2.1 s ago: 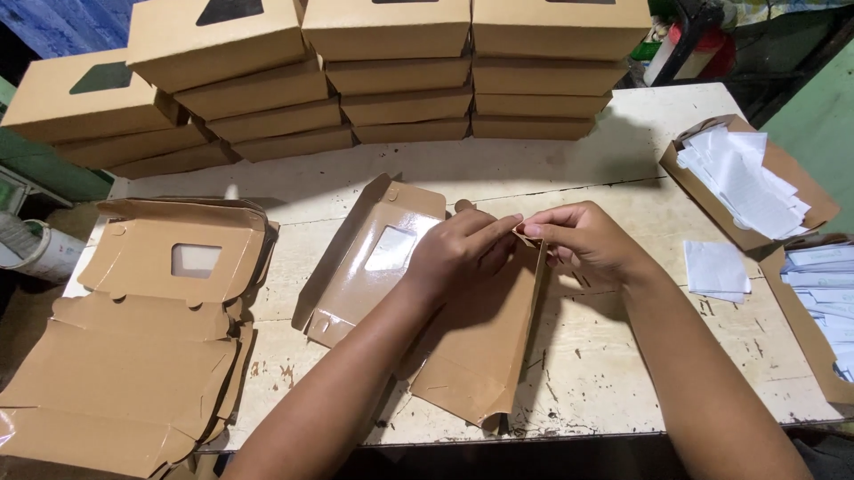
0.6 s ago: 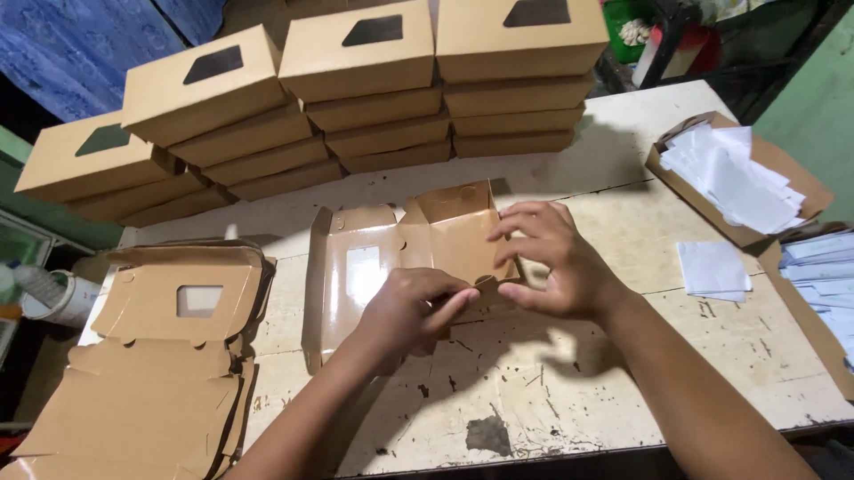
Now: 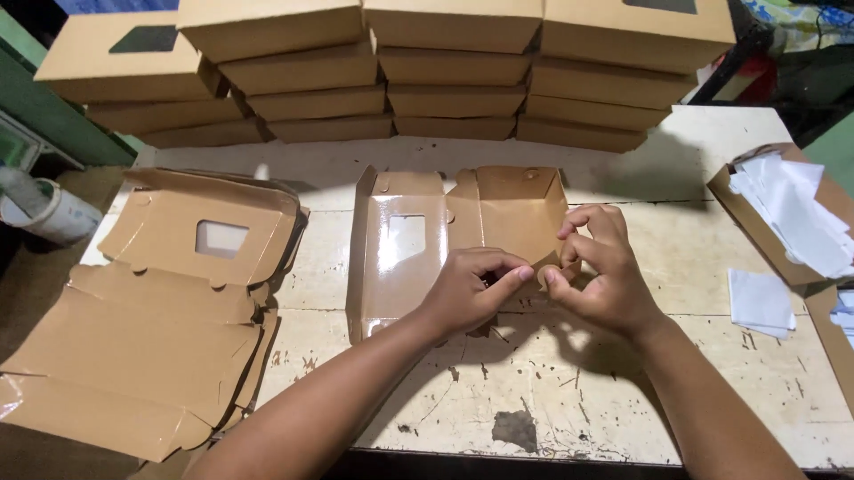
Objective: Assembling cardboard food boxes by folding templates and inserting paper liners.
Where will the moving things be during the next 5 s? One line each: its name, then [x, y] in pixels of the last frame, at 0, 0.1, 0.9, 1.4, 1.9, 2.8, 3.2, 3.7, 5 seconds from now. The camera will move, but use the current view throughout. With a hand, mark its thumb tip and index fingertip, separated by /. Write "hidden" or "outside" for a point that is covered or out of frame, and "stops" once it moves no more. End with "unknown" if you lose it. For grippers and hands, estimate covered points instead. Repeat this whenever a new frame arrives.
brown cardboard food box with window: [456, 247] [453, 246] [461, 248] [472, 238] [453, 215] [600, 274] [592, 256] [511, 177] [471, 229]
left hand: [530, 269]/[536, 270] [528, 265]/[534, 267] [541, 294]/[531, 245] [580, 433]/[560, 415] [484, 276]/[507, 314] [521, 271]/[530, 219] [519, 265]/[514, 204] [434, 207]/[466, 206] [516, 262]/[481, 259]
right hand: [547, 271]/[574, 274] [544, 275]/[573, 269] [539, 296]/[534, 268] [533, 292]/[534, 282] [541, 312]/[531, 310] [527, 285]/[515, 276] [516, 278]/[508, 269] [595, 266]/[571, 257] [554, 260]/[536, 237]

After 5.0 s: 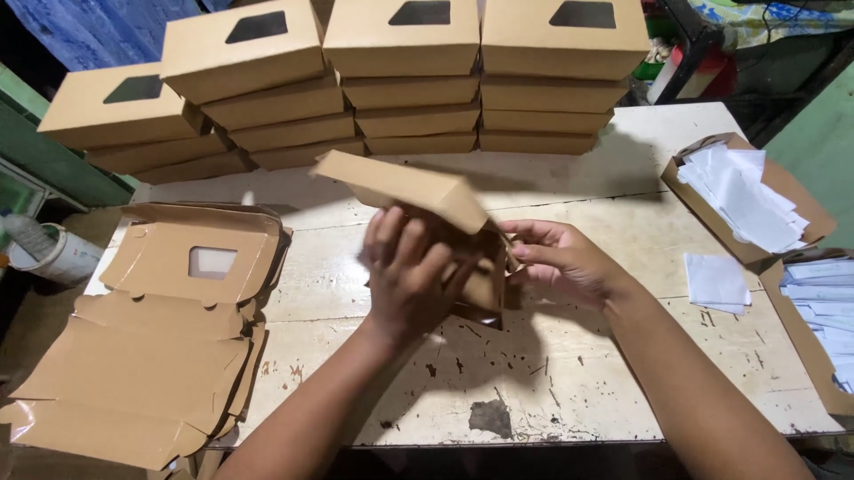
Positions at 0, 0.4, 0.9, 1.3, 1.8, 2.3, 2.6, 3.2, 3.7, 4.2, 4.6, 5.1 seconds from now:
brown cardboard food box with window: [434, 233] [436, 225] [439, 223] [443, 215] [432, 247] [420, 255] [421, 260] [426, 249] [495, 235] [536, 246] [538, 236] [546, 241]
left hand: [476, 261]/[444, 260] [493, 287]/[484, 278] [493, 289]/[483, 283] [501, 312]/[491, 289] [505, 309]/[483, 260] [476, 270]/[475, 275] [474, 275]/[479, 276] [486, 286]/[502, 265] [399, 205]/[392, 184] [464, 264]/[464, 254] [454, 256]/[441, 219] [470, 265]/[437, 222]
right hand: [511, 255]/[495, 237] [496, 265]/[492, 246] [496, 267]/[493, 261] [534, 227]/[527, 193] [523, 242]/[516, 228] [501, 269]/[505, 263] [503, 268]/[508, 265] [504, 268]/[525, 246] [599, 204]/[603, 199] [484, 288]/[494, 279] [502, 258]/[506, 264] [489, 261]/[494, 276]

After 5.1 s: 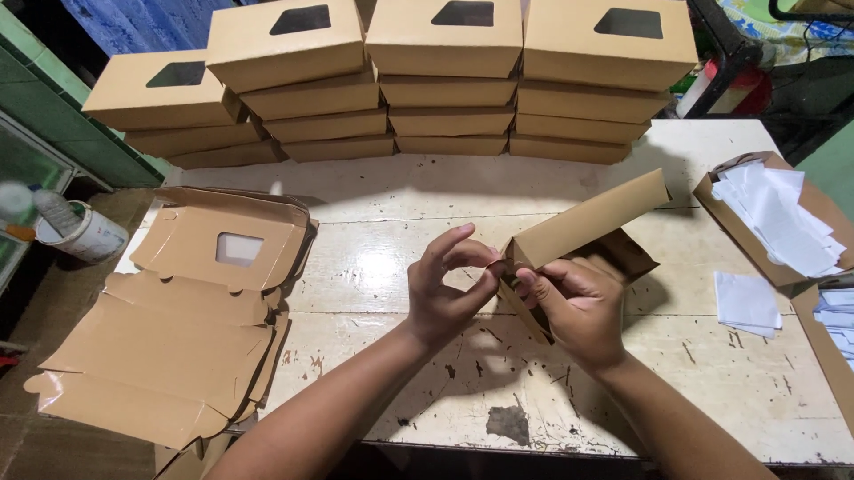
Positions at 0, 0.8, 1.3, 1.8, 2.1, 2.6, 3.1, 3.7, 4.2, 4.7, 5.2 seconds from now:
brown cardboard food box with window: [580, 249] [589, 251] [597, 250] [555, 259] [508, 270] [514, 267] [516, 268] [522, 259] [506, 260] stops
white paper liner: hidden hidden hidden hidden hidden [771, 206] [853, 184] [504, 291] [517, 297] stops
left hand: [499, 268]/[471, 223] [513, 276]/[500, 238] [504, 290]/[515, 227] [492, 258]/[507, 240] [456, 221]/[455, 223] [458, 219]/[462, 224] [458, 218]/[464, 207] [449, 233]/[460, 204] [452, 220]/[458, 214] stops
right hand: [521, 266]/[524, 281] [522, 269]/[520, 270] [533, 268]/[534, 269] [580, 274]/[560, 269] [816, 175]/[807, 176] [748, 215]/[787, 222] outside [468, 322]/[504, 309] outside [838, 323]/[821, 321] [851, 326]/outside

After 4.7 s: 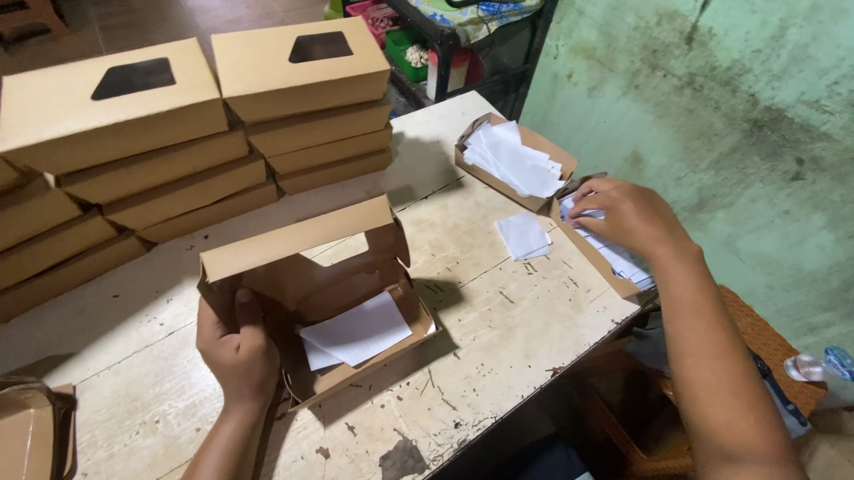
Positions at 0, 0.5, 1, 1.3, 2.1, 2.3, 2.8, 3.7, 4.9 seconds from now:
brown cardboard food box with window: [323, 301] [329, 303] [328, 300] [325, 301] [334, 301] [336, 297] [356, 314] [377, 329] [358, 322]
small white paper slip: hidden hidden hidden [590, 210] [486, 249] [324, 349] [344, 342] hidden hidden
left hand: [244, 292]/[251, 290] [244, 293]/[253, 292] [245, 294]/[252, 292] [245, 293]/[253, 288] [251, 314]/[246, 274] [248, 312]/[240, 273] [269, 316]/[275, 295] [314, 423]/[303, 365] [314, 329]/[286, 283]
right hand: [579, 221]/[570, 224] [586, 219]/[587, 215] [581, 215]/[578, 208] [582, 216]/[581, 213] [476, 275]/[476, 269] [333, 349]/[343, 343] [419, 362]/[435, 298] [366, 388]/[324, 357] [368, 335]/[366, 285]

